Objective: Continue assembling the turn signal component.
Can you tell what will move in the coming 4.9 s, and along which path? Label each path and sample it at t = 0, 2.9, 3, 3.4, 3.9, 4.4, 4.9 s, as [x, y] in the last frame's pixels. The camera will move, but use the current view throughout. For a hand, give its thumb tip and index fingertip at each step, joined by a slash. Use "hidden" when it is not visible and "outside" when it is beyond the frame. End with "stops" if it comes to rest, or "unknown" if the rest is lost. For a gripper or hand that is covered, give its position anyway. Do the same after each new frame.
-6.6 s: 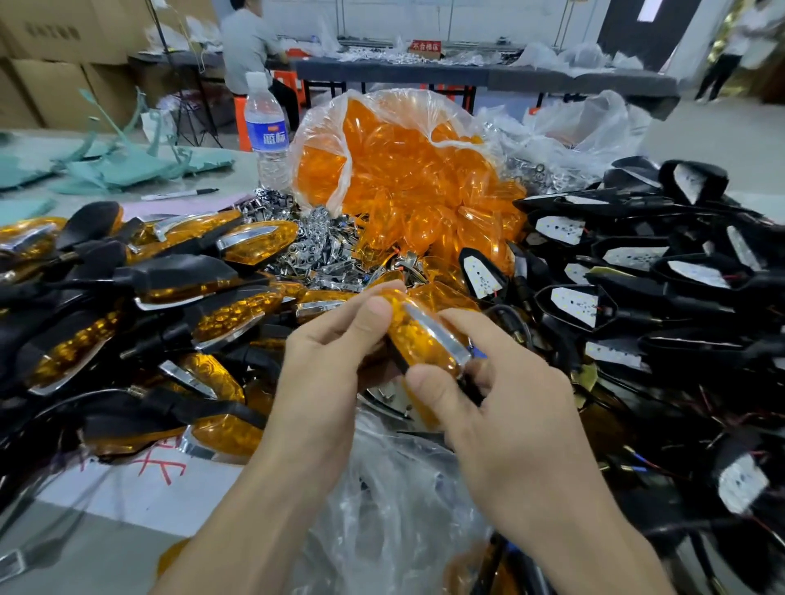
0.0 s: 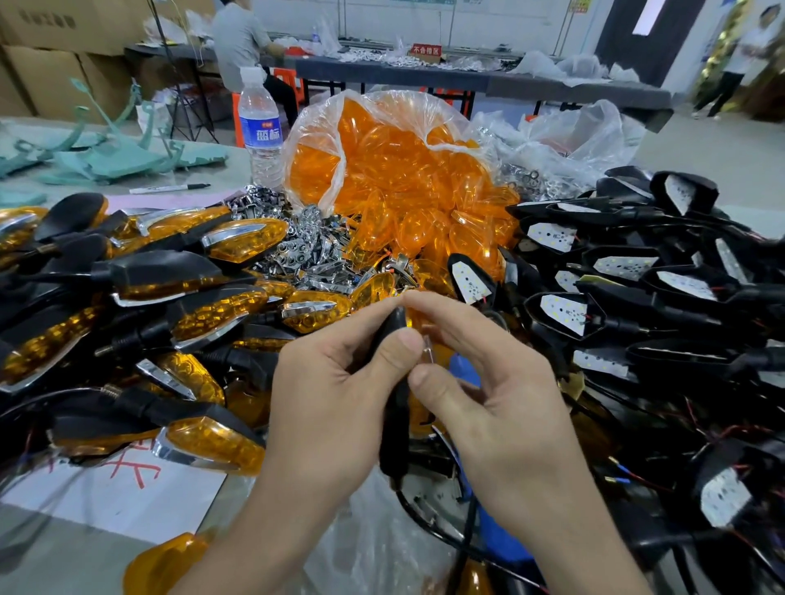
black turn signal with amber lens and cable: [399, 362] [413, 363] [412, 360] [389, 354] [397, 359] [410, 344] [405, 339]
right hand: [417, 373]/[402, 300] [395, 397]/[423, 316] [383, 392]/[417, 309] [389, 366]/[439, 279] [413, 371]/[387, 356] [434, 366]/[402, 345] [404, 377]/[384, 342]

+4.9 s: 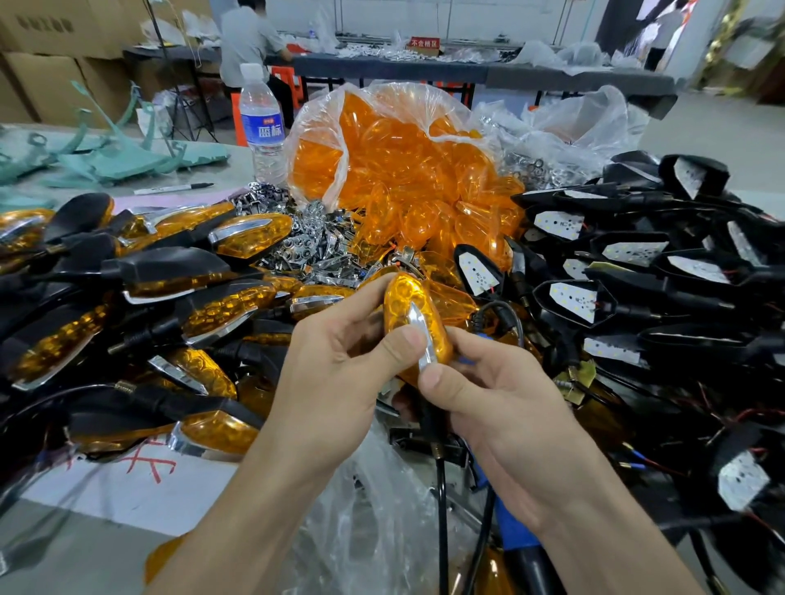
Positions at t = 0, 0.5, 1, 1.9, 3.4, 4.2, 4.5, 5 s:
black turn signal with amber lens and cable: [417, 329] [422, 329] [425, 328] [409, 327] [429, 343] [313, 326] [275, 321] [315, 339]
left hand: [424, 325]/[439, 286] [433, 358]/[439, 283] [409, 332]/[416, 262] [423, 343]/[402, 262] [421, 321]/[436, 310] [310, 277]/[344, 285] [285, 266]/[314, 273] [317, 268]/[349, 302]
right hand: [417, 367]/[395, 333] [425, 360]/[401, 345] [462, 323]/[396, 357] [389, 382]/[399, 332] [400, 357]/[395, 361] [397, 357]/[406, 411] [346, 491]/[328, 508] [354, 485]/[314, 454]

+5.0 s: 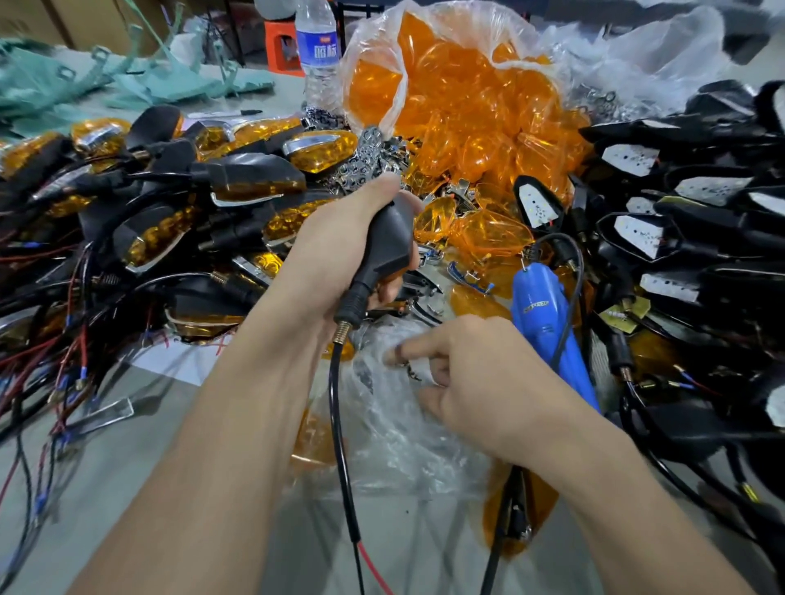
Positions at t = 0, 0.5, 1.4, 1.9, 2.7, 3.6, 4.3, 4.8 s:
black turn signal with amber lens and cable: [386, 248] [403, 254] [441, 286] [460, 302] [463, 289] [469, 297] [483, 307] [473, 292]
small screw: hidden [421, 352] [487, 262] [487, 257] [487, 250] [494, 260] [490, 260] [488, 260]
left hand: [395, 177]/[421, 214] [406, 176]/[442, 225] [444, 229]/[457, 262] [467, 243]/[469, 286] [461, 231]/[470, 274] [462, 233]/[453, 278] [482, 239]/[472, 291] [463, 237]/[466, 283]
right hand: [414, 380]/[379, 352] [437, 367]/[426, 372] [488, 246]/[487, 255] [468, 272]/[488, 278] [492, 247]/[494, 255] [513, 248]/[489, 246] [507, 259]/[491, 260] [515, 251]/[498, 218]

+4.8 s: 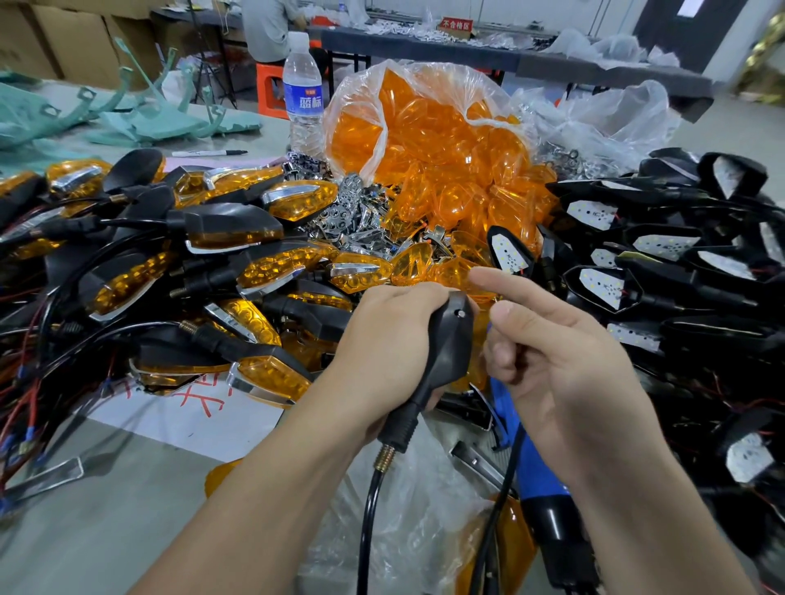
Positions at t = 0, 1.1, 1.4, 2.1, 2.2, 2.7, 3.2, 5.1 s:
black turn signal with amber lens and cable: [446, 343] [392, 304] [377, 293] [390, 306] [390, 314] [394, 324] [391, 330] [376, 330]
blue electric screwdriver: [530, 456] [530, 456] [524, 421] [631, 313] [637, 293] [634, 266] [610, 296] hidden
right hand: [484, 309]/[468, 275] [553, 373]/[569, 403] [495, 438]/[539, 415] [547, 293]/[556, 284] [554, 277]/[552, 253] [589, 243]/[622, 234] [572, 261]/[604, 254] unknown

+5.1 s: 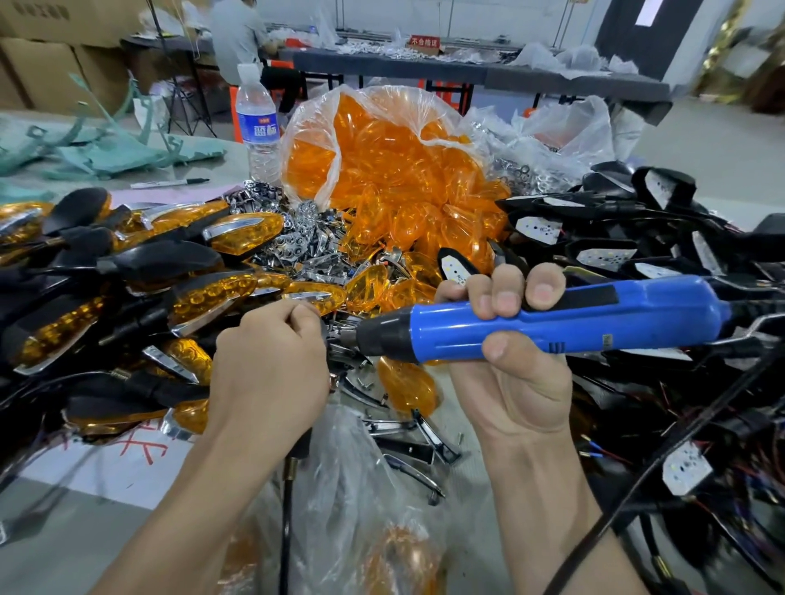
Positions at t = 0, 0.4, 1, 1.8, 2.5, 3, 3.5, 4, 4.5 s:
black turn signal with amber lens and cable: [319, 362] [318, 351] [187, 258] [174, 196] [169, 207] stops
blue electric screwdriver: hidden hidden [513, 333] [493, 382] [462, 409] stops
loose amber lens cover: [411, 296] [411, 296] [411, 296] [411, 296] [389, 273] [372, 255] [306, 314] [318, 334] [363, 306]
chrome trim strip: hidden hidden hidden hidden hidden hidden hidden [347, 329] [388, 292]
left hand: [290, 298]/[318, 334] [294, 300]/[321, 337] [187, 224]/[232, 231] [200, 210]/[201, 158] [275, 268]/[294, 220] [329, 266]/[343, 251] [285, 299]/[295, 284] [336, 349]/[312, 328] [375, 320]/[364, 310]

